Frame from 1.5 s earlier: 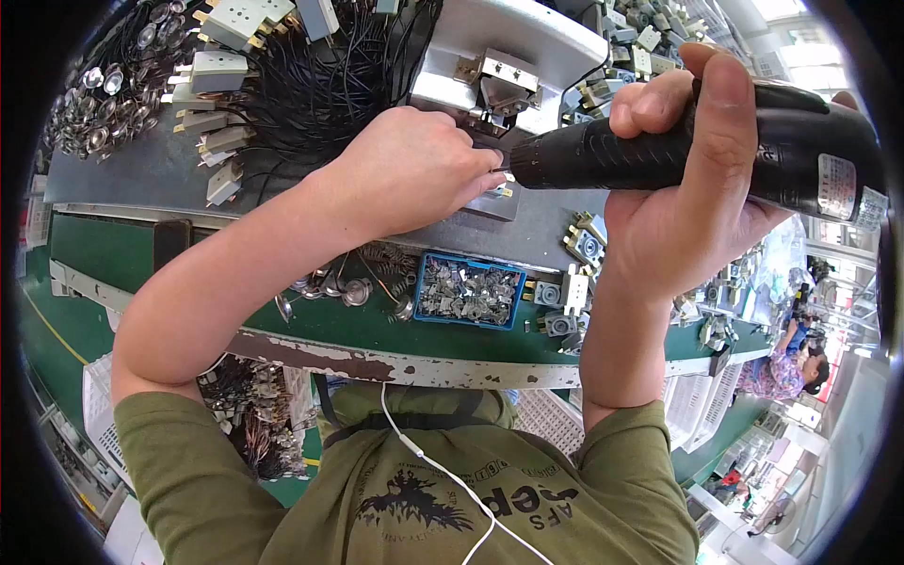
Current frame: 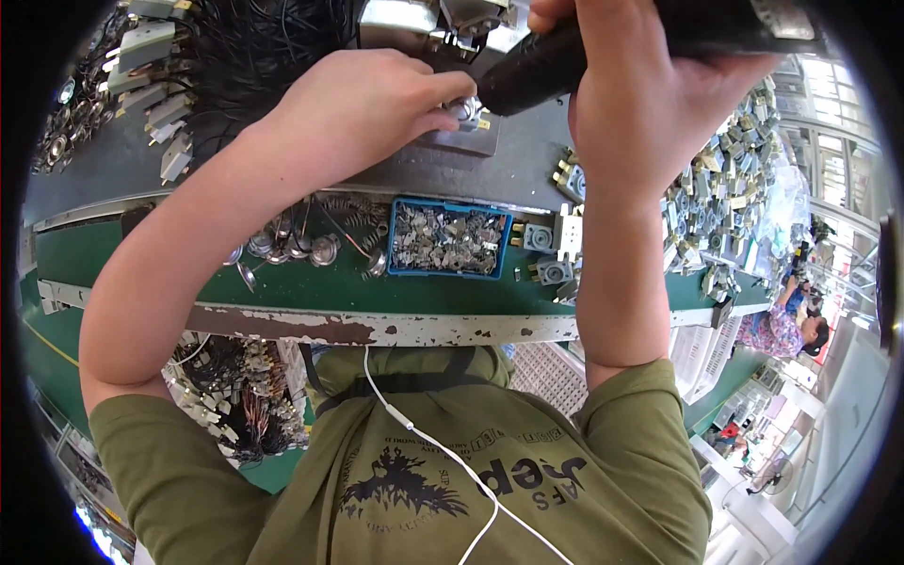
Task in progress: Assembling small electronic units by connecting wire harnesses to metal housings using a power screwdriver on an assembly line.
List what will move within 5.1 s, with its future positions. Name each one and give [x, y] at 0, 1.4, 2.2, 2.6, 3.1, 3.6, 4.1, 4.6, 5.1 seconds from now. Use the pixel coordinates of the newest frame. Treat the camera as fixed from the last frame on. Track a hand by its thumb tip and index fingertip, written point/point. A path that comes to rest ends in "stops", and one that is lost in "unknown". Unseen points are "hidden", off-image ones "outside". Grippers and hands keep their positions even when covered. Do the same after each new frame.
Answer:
black power screwdriver: [643, 35] [711, 2] outside outside outside outside outside outside outside
left hand: [445, 126]/[450, 97] [434, 259]/[450, 254] [434, 261]/[444, 255] [432, 134]/[416, 118] [434, 137]/[423, 124] [434, 133]/[428, 114] [416, 128]/[411, 117] [419, 127]/[418, 115] [427, 125]/[417, 91]

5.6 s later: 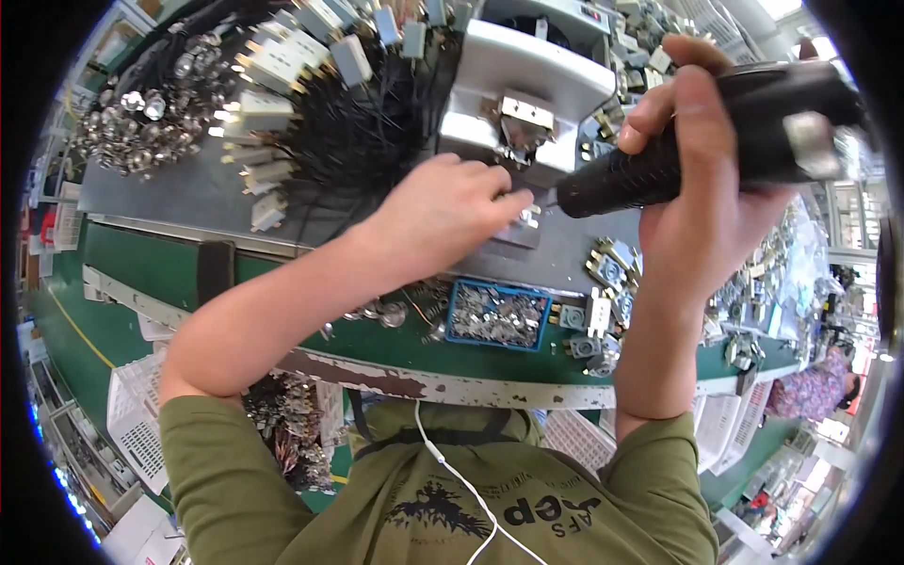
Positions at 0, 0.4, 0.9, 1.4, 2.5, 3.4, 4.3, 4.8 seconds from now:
black power screwdriver: [713, 141] [713, 102] [693, 96] stops
grey housing with brass prongs and wired cap: [521, 215] [509, 237] hidden hidden hidden hidden hidden hidden
grey housing with brass prongs: hidden hidden [651, 193] [638, 206] [530, 230] hidden hidden hidden
small coil spring: [443, 189] [443, 189] [443, 189] [443, 189] [447, 178] [470, 211] [456, 185] [466, 207]
left hand: [491, 222]/[513, 201] [476, 247]/[509, 231] outside [381, 257]/[388, 239] [425, 181]/[444, 159] [453, 212]/[463, 189] [441, 197]/[450, 176] [455, 217]/[457, 193]
right hand: [689, 90]/[730, 23] [672, 89]/[746, 59] [669, 209]/[673, 175] [645, 221]/[646, 196] [548, 240]/[520, 204] [482, 231]/[477, 196] [478, 213]/[483, 208] [474, 223]/[471, 199]

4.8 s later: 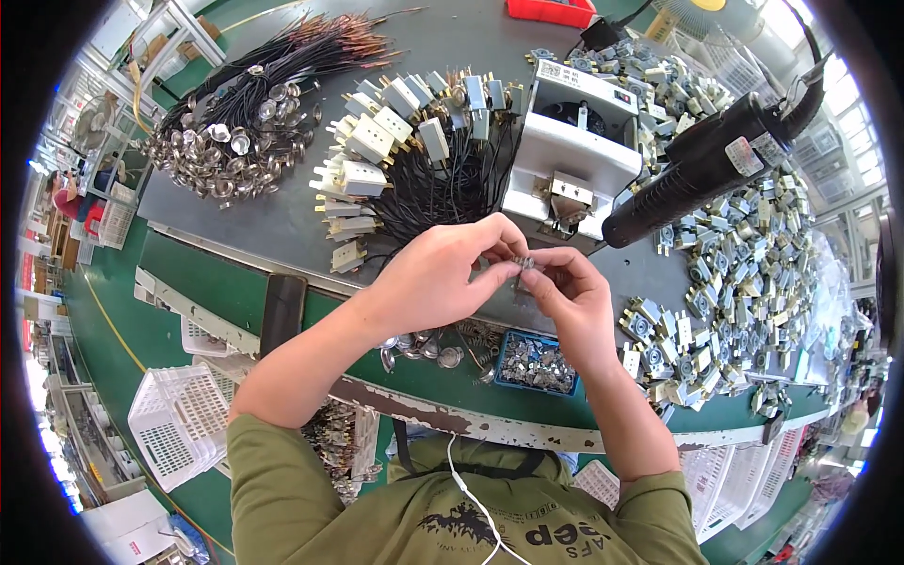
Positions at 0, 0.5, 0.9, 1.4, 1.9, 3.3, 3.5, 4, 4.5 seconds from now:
small coil spring: [523, 263] [517, 252] [515, 249] [511, 245] [517, 264] hidden hidden hidden hidden
black wire with round metal cap: hidden hidden hidden hidden hidden [442, 357] [485, 350] [534, 347] [599, 340]
left hand: [511, 271]/[514, 251] [500, 256]/[502, 242] [501, 257]/[500, 239] [497, 255]/[497, 235] [503, 270]/[507, 250] [398, 306]/[408, 299] [423, 295]/[427, 283] [462, 231]/[460, 216] [547, 263]/[549, 249]
right hand: [525, 277]/[524, 256] [528, 260]/[520, 261] [542, 258]/[526, 253] [518, 264]/[515, 250] [523, 271]/[520, 267] [454, 306]/[467, 304] [487, 288]/[473, 282] [525, 365]/[517, 328] [566, 341]/[567, 306]

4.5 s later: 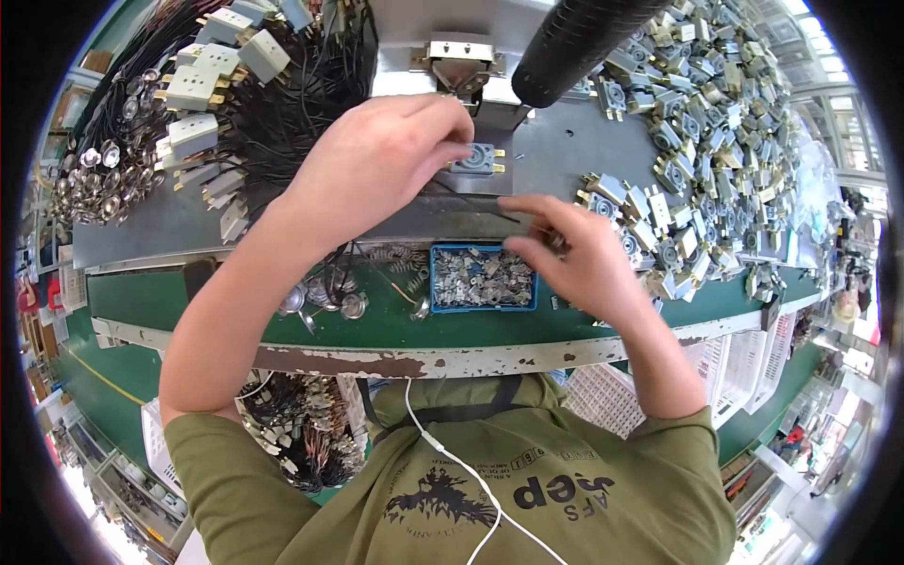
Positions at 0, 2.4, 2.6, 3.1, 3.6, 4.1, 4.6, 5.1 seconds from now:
black power screwdriver: [586, 28] [586, 28] [586, 28] [586, 28] [586, 28] [671, 32] outside outside
black wire with round metal cap: [554, 240] [476, 197] [484, 205] [475, 217] [471, 156] stops
left hand: [459, 155]/[457, 136] [404, 206]/[412, 199] [409, 207]/[413, 201] [446, 233]/[434, 206] [454, 170]/[471, 136] [455, 170]/[465, 139] [460, 173]/[464, 148] [463, 168]/[466, 148]
right hand: [513, 247]/[504, 204] [498, 176]/[477, 170] [491, 205]/[476, 181] [491, 230]/[467, 198] [670, 131]/[672, 57] [735, 10]/outside unknown

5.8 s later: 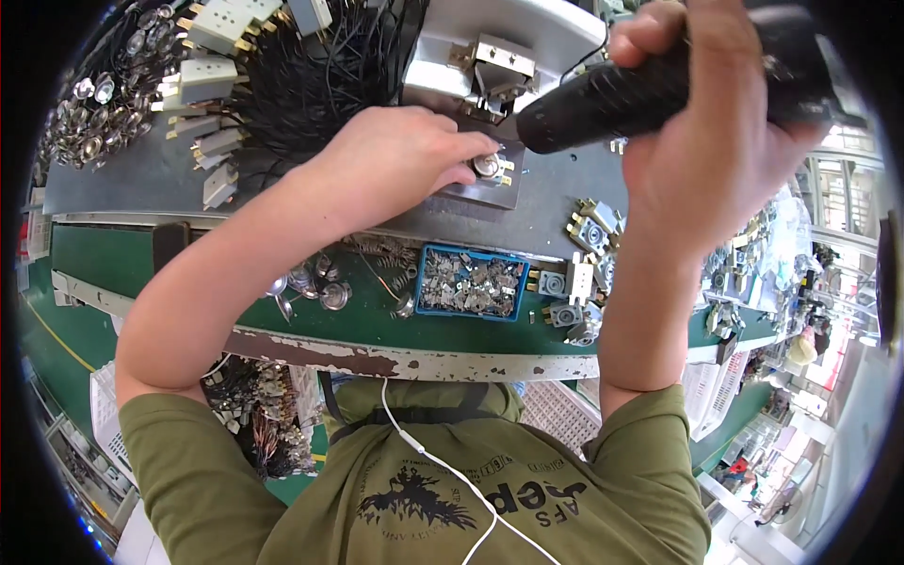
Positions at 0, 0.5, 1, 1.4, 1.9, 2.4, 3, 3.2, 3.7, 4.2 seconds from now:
black power screwdriver: [678, 85] [687, 100] [647, 113] [634, 132] [675, 163] [729, 68] [577, 1] [608, 32] [637, 74] [617, 62]
left hand: [466, 180]/[478, 151] [461, 178]/[472, 148] [456, 171]/[475, 143] [460, 172]/[479, 144] [441, 287]/[444, 281] [457, 291]/[461, 286] [455, 285]/[467, 281] [455, 183]/[451, 176] [432, 180]/[435, 169] [437, 184]/[442, 173]
right hand: outside [622, 18]/[648, 21] [586, 26]/[625, 12] [577, 52]/[627, 28] [712, 101]/[735, 84] outside unknown

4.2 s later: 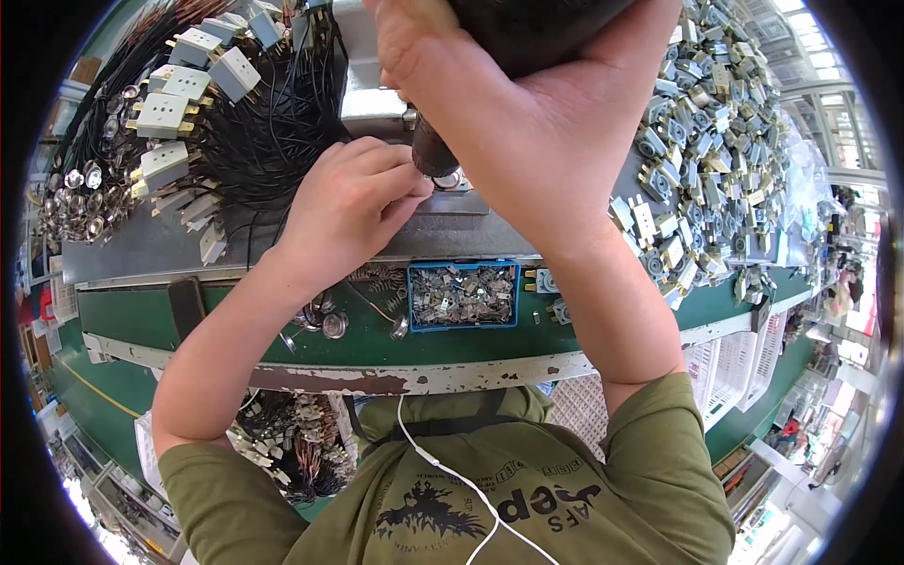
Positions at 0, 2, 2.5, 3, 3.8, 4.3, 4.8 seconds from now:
black power screwdriver: [508, 35] outside stops
grey housing with brass prongs: [451, 181] [449, 193] [460, 199] [229, 38] [255, 43] hidden hidden
black wire with round metal cap: [448, 178] [442, 197] [456, 204] hidden hidden hidden hidden
grey housing with brass prongs: hidden hidden hidden [591, 209] [591, 209] [591, 209] [609, 196]
left hand: [409, 202]/[409, 192] [430, 203]/[447, 171] [434, 205]/[459, 175] [254, 62]/[238, 1] [272, 51]/[262, 12] [350, 177]/[354, 168] [364, 189]/[366, 176]

